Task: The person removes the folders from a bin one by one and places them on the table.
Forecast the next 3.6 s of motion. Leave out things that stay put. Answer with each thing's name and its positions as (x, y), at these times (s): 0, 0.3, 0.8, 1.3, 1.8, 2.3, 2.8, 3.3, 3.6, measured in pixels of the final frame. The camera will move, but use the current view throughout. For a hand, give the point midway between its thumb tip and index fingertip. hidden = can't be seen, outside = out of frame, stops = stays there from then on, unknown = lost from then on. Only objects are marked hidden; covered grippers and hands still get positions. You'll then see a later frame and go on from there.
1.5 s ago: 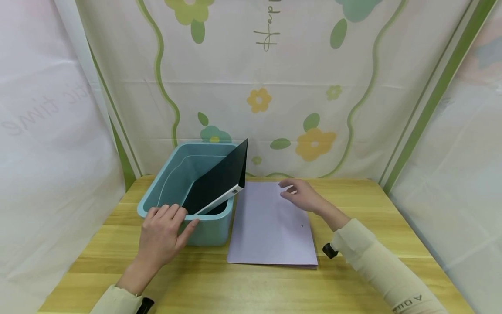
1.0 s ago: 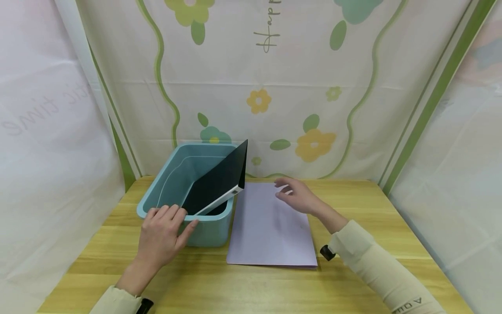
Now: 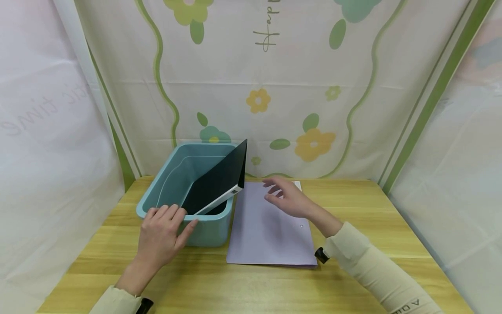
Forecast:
black folder with white spine: (220, 182) (220, 182) (220, 182) (220, 182) (219, 182) (216, 180) (214, 180) (211, 178) (208, 176)
right hand: (264, 190) (260, 191) (253, 191) (245, 190) (237, 189) (231, 185) (224, 181) (217, 176) (212, 172)

